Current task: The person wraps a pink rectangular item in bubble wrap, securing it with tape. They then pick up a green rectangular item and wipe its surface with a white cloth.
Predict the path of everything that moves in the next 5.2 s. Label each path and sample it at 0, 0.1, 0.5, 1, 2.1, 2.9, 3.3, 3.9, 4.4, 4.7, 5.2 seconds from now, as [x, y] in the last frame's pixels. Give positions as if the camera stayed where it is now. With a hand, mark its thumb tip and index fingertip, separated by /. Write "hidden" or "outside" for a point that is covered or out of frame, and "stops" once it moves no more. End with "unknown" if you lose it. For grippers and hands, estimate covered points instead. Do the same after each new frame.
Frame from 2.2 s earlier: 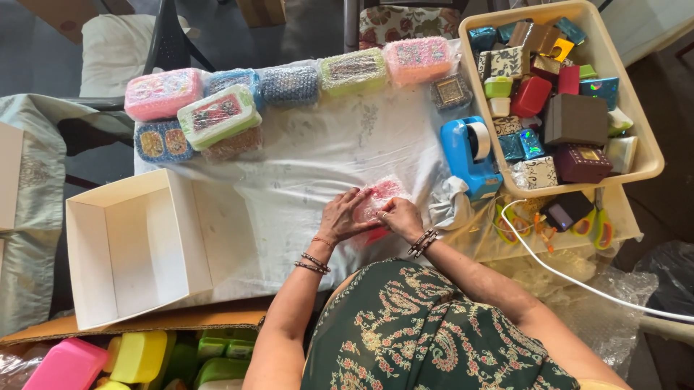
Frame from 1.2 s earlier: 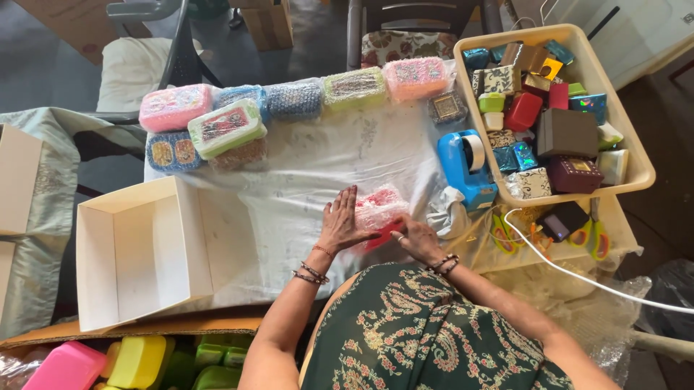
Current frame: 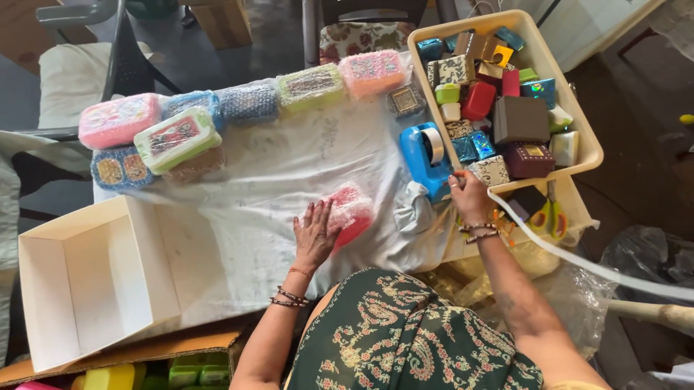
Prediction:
pink-red box in bubble wrap: [347, 214] [347, 214] [346, 214] [347, 213] [350, 211] [350, 215] [354, 210] [340, 201] [304, 200] [300, 201] [264, 145]
left hand: [340, 229]/[330, 201] [341, 228]/[324, 201] [339, 229]/[330, 210] [339, 227]/[330, 209] [343, 227]/[335, 210] [351, 226]/[336, 214] [355, 243]/[338, 208] [345, 220]/[318, 201] [282, 217]/[294, 221] [298, 217]/[297, 219] [273, 160]/[278, 159]
right hand: [451, 176]/[456, 174] [449, 172]/[455, 172] [441, 168]/[447, 178] [456, 201]/[456, 208] [357, 224]/[366, 233] [376, 231]/[376, 229] [389, 226]/[391, 231] [387, 225]/[393, 233] [379, 222]/[384, 232] stops

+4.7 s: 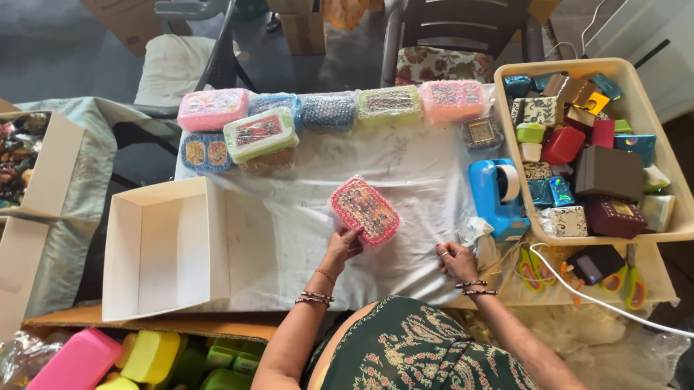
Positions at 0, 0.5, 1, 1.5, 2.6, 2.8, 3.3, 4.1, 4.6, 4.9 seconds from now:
pink-red box in bubble wrap: [364, 211] [337, 152] [337, 144] [333, 146] stops
white wiping cloth: [478, 243] [478, 243] [478, 243] [478, 243] [478, 243] [478, 243] [470, 250] [458, 236] stops
left hand: [360, 227]/[357, 228] [343, 168]/[347, 167] [356, 172]/[357, 180] [357, 182]/[349, 158] [382, 241]/[377, 219] [382, 239]/[378, 219] [383, 250]/[377, 230] outside outside outside
right hand: [437, 246]/[437, 256] [438, 243]/[439, 255] [437, 242]/[439, 254] [437, 242]/[440, 253] [434, 243]/[436, 250] [434, 246]/[436, 253] [471, 255]/[467, 246] [461, 256]/[454, 236] stops

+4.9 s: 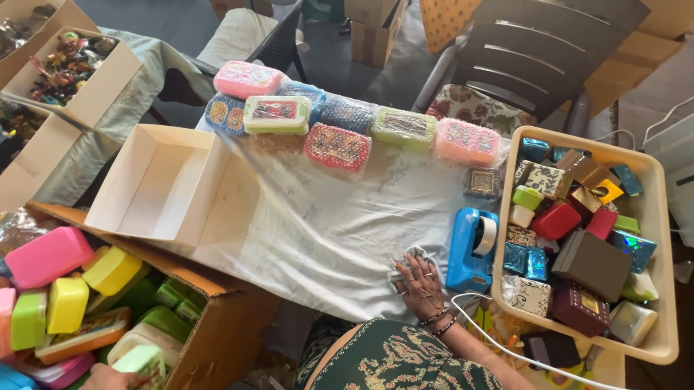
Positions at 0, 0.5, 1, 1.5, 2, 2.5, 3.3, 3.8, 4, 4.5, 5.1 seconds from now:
light green box with tiger picture lid: [139, 370] [239, 220] [349, 231] [355, 234] [351, 232] [353, 230] [353, 232] [352, 233] [355, 233] [363, 227] [363, 236]
white wiping cloth: [411, 271] [408, 271] [399, 262] [369, 226] [383, 216] [350, 220] [368, 213] [371, 213] [376, 214] [344, 220] [388, 212]
left hand: [139, 375]/[106, 362] [225, 225]/[202, 217] [337, 244]/[315, 215] [342, 259]/[334, 209] [337, 256]/[331, 211] [337, 256]/[331, 210] [338, 258]/[332, 211] [339, 259]/[334, 213] [340, 258]/[334, 212] [345, 255]/[335, 209] [345, 237]/[347, 226]
right hand: [397, 283]/[398, 263] [390, 280]/[394, 262] [394, 271]/[390, 259] [368, 233]/[364, 213] [368, 219]/[378, 202] [339, 230]/[346, 210] [357, 227]/[361, 204] [365, 225]/[372, 205] [373, 223]/[376, 205] [338, 232]/[341, 212] [388, 217]/[394, 202]

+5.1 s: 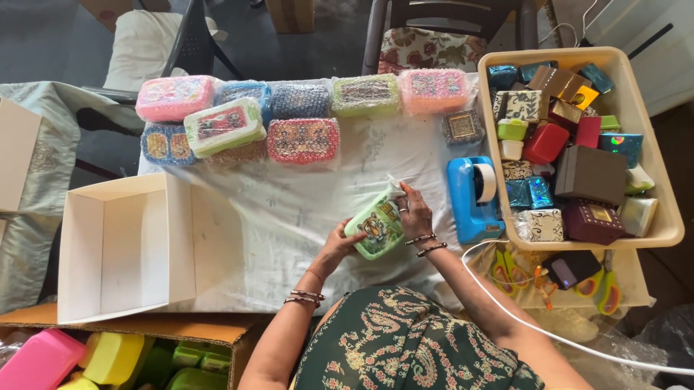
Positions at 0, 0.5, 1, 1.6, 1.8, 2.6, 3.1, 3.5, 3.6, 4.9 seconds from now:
light green box with tiger picture lid: [380, 224] [377, 225] [382, 224] [381, 223] [382, 227] [372, 208] stops
white wiping cloth: [397, 193] [372, 206] [375, 226] [353, 221] [377, 208] [363, 193] [369, 216] [382, 189] [365, 204] [383, 190]
right hand: [399, 198]/[400, 181] [364, 227]/[359, 205] [380, 248]/[372, 225] [353, 239]/[347, 215] [366, 233]/[357, 211] [360, 209]/[354, 191] [370, 230]/[364, 210] [376, 207]/[375, 183] [365, 227]/[362, 202] [382, 211]/[373, 193]

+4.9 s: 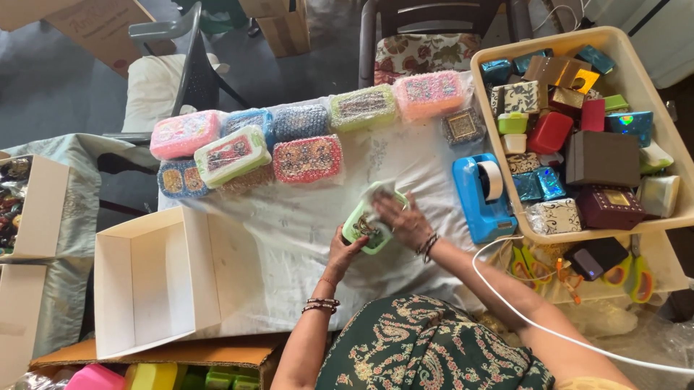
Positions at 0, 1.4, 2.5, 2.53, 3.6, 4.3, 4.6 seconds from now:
light green box with tiger picture lid: [375, 218] [401, 217] [394, 220] [394, 220] [376, 229] [395, 221] [389, 227]
white wiping cloth: [382, 200] [387, 217] [407, 188] [407, 188] [383, 204] [370, 231] [374, 219]
left hand: [366, 237]/[356, 223] [393, 242]/[374, 218] [393, 247]/[375, 227] [392, 248]/[374, 228] [386, 244]/[362, 222] [388, 251]/[371, 236] [392, 252]/[368, 238]
right hand: [383, 221]/[371, 204] [392, 216]/[388, 205] [413, 187]/[404, 188] [415, 188]/[405, 188] [386, 207]/[373, 201] [367, 226]/[371, 220] [376, 222]/[376, 216]

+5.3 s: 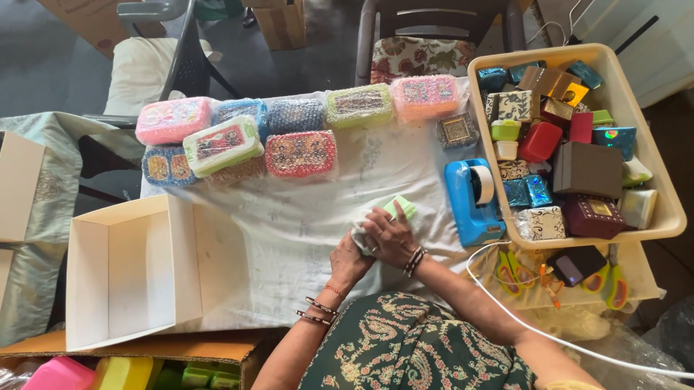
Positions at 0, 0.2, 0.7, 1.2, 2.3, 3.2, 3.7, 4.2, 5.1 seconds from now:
light green box with tiger picture lid: [387, 221] [383, 224] [388, 224] [370, 223] [367, 230] [378, 216] [375, 223] [373, 228] [362, 221]
white wiping cloth: [367, 234] [371, 215] [400, 193] [358, 227] [379, 191] [355, 234] [392, 185] [377, 204] [350, 223]
left hand: [378, 249]/[361, 233] [383, 249]/[361, 229] [384, 250]/[363, 234] [385, 246]/[372, 236] [376, 241]/[346, 214] [371, 244]/[354, 224] [376, 248]/[356, 224] [378, 249]/[359, 223] [374, 238]/[363, 232]
right hand: [365, 234]/[363, 224] [374, 218]/[372, 208] [411, 189]/[399, 183] [361, 232]/[357, 218] [384, 190]/[385, 188] [356, 231]/[356, 222] [397, 187]/[395, 182] [377, 204]/[376, 197] [355, 225]/[351, 212]

